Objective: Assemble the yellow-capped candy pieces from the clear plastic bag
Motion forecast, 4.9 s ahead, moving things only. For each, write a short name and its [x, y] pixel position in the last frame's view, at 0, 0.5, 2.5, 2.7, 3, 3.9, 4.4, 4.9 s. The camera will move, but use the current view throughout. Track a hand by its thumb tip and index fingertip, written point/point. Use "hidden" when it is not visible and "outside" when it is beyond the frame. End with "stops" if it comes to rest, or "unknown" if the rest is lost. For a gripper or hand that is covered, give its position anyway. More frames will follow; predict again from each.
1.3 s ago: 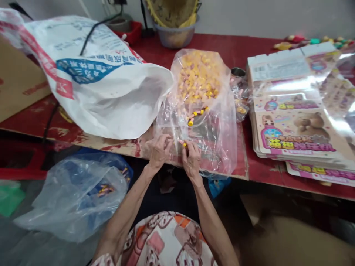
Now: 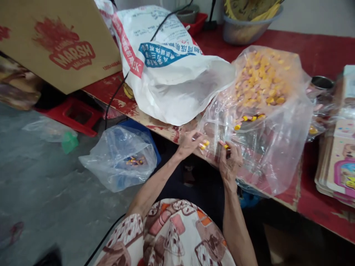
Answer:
bunch of yellow-capped candy tubes: [204, 146] [205, 149] hidden [139, 158] hidden hidden hidden hidden
small clear plastic tube: hidden hidden hidden hidden hidden [186, 110] [211, 135] hidden
left hand: [205, 135]/[201, 138] [210, 138]/[209, 138] unknown
right hand: [223, 144]/[222, 142] [222, 145]/[222, 143] [219, 143]/[223, 143] [218, 142]/[222, 144] [219, 143]/[221, 143] [232, 140]/[224, 137] [223, 142]/[218, 142] [241, 157]/[240, 146]

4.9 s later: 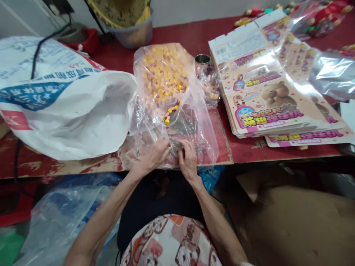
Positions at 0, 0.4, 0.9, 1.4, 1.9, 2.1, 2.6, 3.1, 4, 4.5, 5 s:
yellow-capped pink candy piece: hidden hidden [168, 113] [162, 142] stops
small clear plastic tube: hidden hidden hidden hidden [148, 143] [138, 143] hidden hidden hidden hidden hidden
left hand: [167, 147]/[168, 150] [155, 147]/[160, 143] [152, 146]/[154, 141] [152, 142]/[151, 141] [149, 142]/[149, 142] [145, 140]/[146, 136] [150, 145]/[153, 141] [149, 142]/[151, 139] [145, 144]/[146, 141] [124, 133]/[120, 129] [116, 113]/[116, 111]
right hand: [181, 149]/[176, 140] [177, 144]/[171, 139] [166, 122]/[163, 121] [162, 143]/[158, 143] stops

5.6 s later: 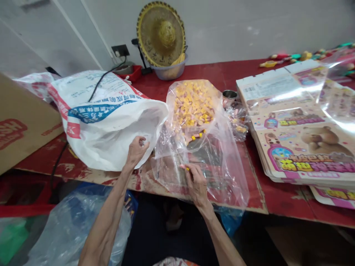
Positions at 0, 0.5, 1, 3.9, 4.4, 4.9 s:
yellow-capped pink candy piece: [186, 168] [190, 169] hidden [177, 162] [180, 163] [183, 166]
small clear plastic tube: [144, 142] [180, 166] hidden hidden hidden hidden
left hand: [147, 142]/[144, 140] [182, 167]/[179, 165] [193, 169]/[195, 169] [170, 158]/[174, 159] [173, 157]/[173, 158] [186, 165]/[179, 160]
right hand: [187, 168]/[183, 165] [190, 170]/[187, 167] [207, 169]/[202, 163] unknown

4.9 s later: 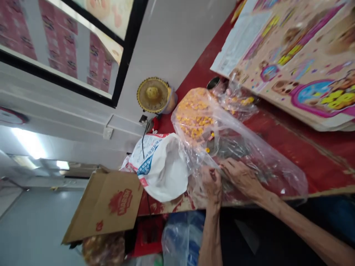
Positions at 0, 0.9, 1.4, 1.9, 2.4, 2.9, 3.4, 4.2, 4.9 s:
yellow-capped pink candy piece: [220, 168] [225, 169] hidden hidden hidden [219, 176] [220, 175] [221, 175] [213, 180]
left hand: [219, 172]/[212, 170] [212, 169]/[215, 172] [213, 175]/[211, 176] [215, 179]/[210, 187] [214, 179]/[216, 185] [206, 179]/[206, 174] [201, 177]/[200, 174] [216, 175]/[220, 175] [203, 183]/[206, 179]

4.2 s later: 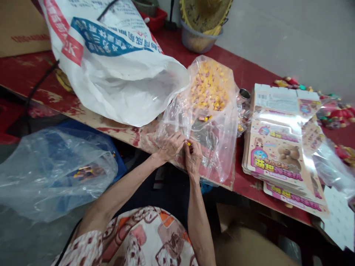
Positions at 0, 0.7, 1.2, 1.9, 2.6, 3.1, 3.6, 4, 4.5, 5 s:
yellow-capped pink candy piece: hidden hidden hidden hidden hidden [162, 135] [165, 151] [168, 153] [188, 152] [173, 152]
yellow-capped pink candy piece: hidden hidden hidden hidden hidden [171, 129] [172, 143] [175, 147] [192, 145] [180, 146]
yellow-capped pink candy piece: [189, 143] [178, 141] [179, 141] [178, 141] [180, 143] hidden hidden hidden hidden [186, 138]
left hand: [182, 140]/[183, 142] [170, 136]/[174, 136] [175, 139]/[178, 138] [173, 140]/[178, 140] [161, 99]/[163, 98] [174, 113]/[168, 115] [174, 132]/[172, 135] [180, 134]/[174, 132] [192, 143]/[191, 140] [187, 132]/[181, 129]
right hand: [187, 142]/[185, 140] [178, 139]/[177, 138] [178, 140]/[176, 139] [178, 140]/[175, 139] [177, 145]/[176, 140] unknown

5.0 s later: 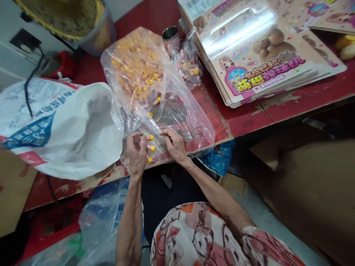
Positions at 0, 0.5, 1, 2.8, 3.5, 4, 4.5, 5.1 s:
yellow-capped pink candy piece: [149, 160] [146, 159] [142, 159] hidden hidden hidden hidden [149, 155]
yellow-capped pink candy piece: [151, 149] [154, 147] [143, 149] hidden [147, 142] [152, 145] [152, 144] [152, 147]
yellow-capped pink candy piece: [150, 137] [154, 138] [140, 137] hidden [146, 132] [150, 137] [152, 135] [153, 138]
left hand: [143, 135]/[141, 135] [152, 135]/[149, 135] [135, 135]/[131, 137] [147, 138]/[147, 134] [144, 130]/[141, 131] [144, 132]/[142, 134] [148, 133]/[145, 134] [143, 133]/[145, 135]
right hand: [165, 135]/[159, 136] [164, 136]/[157, 137] [164, 138]/[157, 138] [162, 142]/[160, 140] [163, 138]/[155, 138] [164, 136]/[157, 135] [164, 136]/[158, 133] [161, 136]/[154, 132]

